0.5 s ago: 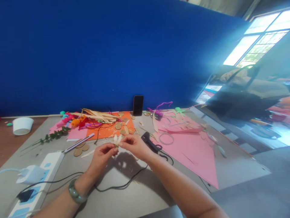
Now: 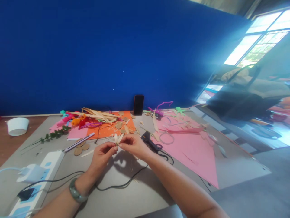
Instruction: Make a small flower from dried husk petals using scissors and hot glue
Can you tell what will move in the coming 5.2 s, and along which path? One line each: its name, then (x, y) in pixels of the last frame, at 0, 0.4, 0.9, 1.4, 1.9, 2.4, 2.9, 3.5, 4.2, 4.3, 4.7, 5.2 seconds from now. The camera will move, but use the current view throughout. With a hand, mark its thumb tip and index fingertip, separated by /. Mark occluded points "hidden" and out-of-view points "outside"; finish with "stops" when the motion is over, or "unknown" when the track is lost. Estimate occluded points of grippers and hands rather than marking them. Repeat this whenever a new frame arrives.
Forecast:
right hand: (119, 145)/(120, 145) (119, 143)/(122, 144) (118, 142)/(121, 145) (119, 140)/(121, 144) (119, 139)/(122, 142) (118, 140)/(121, 144) (118, 140)/(121, 144) (118, 140)/(120, 144) (115, 146)/(118, 145) (115, 146)/(117, 145) (116, 145)/(117, 146) (121, 139)/(121, 139)

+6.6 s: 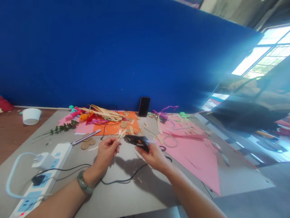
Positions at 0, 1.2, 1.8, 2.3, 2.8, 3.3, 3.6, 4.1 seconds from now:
small cream husk flower: (121, 136) (121, 136) (122, 136) (122, 136) (122, 136) (122, 135) (125, 137) (127, 140)
black hot glue gun: (137, 141) (134, 141) (135, 140) (134, 142) (134, 142) (147, 141) (147, 143) (152, 145)
left hand: (120, 139)/(120, 143) (120, 139)/(120, 143) (121, 139)/(121, 143) (121, 139)/(121, 142) (121, 139)/(121, 143) (119, 139)/(120, 143) (122, 142)/(123, 145) (125, 145)/(125, 149)
right hand: (136, 147)/(135, 147) (133, 145)/(134, 150) (134, 145)/(137, 151) (134, 146)/(136, 151) (134, 146)/(136, 151) (156, 147)/(151, 143) (147, 149)/(144, 141) (127, 144)/(126, 146)

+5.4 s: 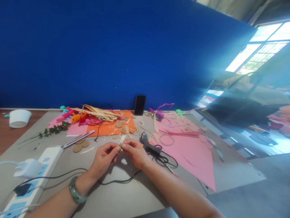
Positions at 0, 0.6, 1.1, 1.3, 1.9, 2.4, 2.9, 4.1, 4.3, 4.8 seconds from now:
right hand: (122, 146)/(123, 146) (122, 146)/(124, 148) (122, 147)/(124, 150) (122, 147)/(124, 151) (127, 142)/(128, 146) (126, 143)/(128, 148) (126, 144)/(128, 149) stops

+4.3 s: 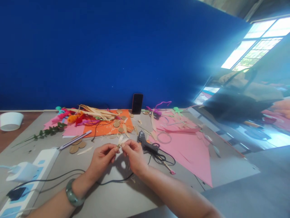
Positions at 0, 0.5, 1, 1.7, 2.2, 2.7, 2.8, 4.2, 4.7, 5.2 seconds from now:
right hand: (122, 144)/(124, 149) (121, 144)/(124, 149) (121, 143)/(122, 149) (117, 144)/(118, 146) (118, 146)/(120, 148) (118, 147)/(121, 148) (118, 147)/(121, 148) (117, 148)/(117, 144) (118, 147)/(120, 145) (119, 146)/(120, 147)

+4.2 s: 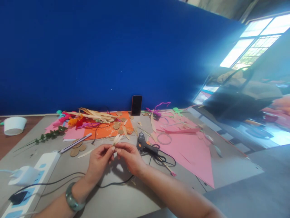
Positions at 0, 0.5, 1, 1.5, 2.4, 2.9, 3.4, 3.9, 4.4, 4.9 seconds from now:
small cream husk flower: (116, 142) (118, 142) (119, 143) (119, 143) (121, 145) (116, 138) (112, 137) (113, 137) (114, 139) (114, 141)
left hand: (114, 148)/(115, 149) (117, 149)/(116, 149) (117, 149)/(117, 150) (117, 149)/(117, 153) (117, 153)/(116, 157) (115, 146)/(114, 146) (112, 144)/(112, 143) (113, 144)/(112, 142) (115, 146)/(115, 144) (114, 147)/(115, 144)
right hand: (116, 150)/(116, 146) (117, 149)/(119, 147) (118, 148)/(120, 149) (118, 148)/(120, 149) (119, 150)/(121, 151) (129, 137)/(129, 133) (147, 131)/(144, 134) (119, 143)/(120, 149) (112, 150)/(114, 150) (112, 152)/(115, 154)

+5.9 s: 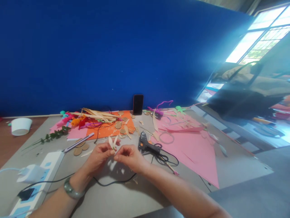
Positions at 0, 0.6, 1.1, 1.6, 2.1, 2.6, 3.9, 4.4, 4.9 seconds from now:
small cream husk flower: (113, 144) (115, 141) (111, 139) (96, 130) (103, 132) (106, 134) (110, 135) (113, 138) (114, 138)
single cream husk petal: (129, 136) (129, 136) (129, 136) (129, 136) (121, 135) (118, 133) (121, 133) (119, 136) (118, 136)
left hand: (115, 151)/(114, 152) (116, 151)/(118, 145) (113, 145)/(111, 147) (100, 134)/(100, 135) (106, 137)/(106, 138) (109, 139)/(108, 139) (112, 141)/(111, 141) (115, 144)/(114, 142) (115, 145)/(115, 144)
right hand: (113, 157)/(118, 158) (115, 152)/(120, 155) (114, 151)/(116, 155) (127, 151)/(126, 148) (122, 137)/(122, 138) (118, 137)/(121, 138) (120, 137)/(122, 139) (117, 140)/(119, 143) (116, 141)/(118, 143)

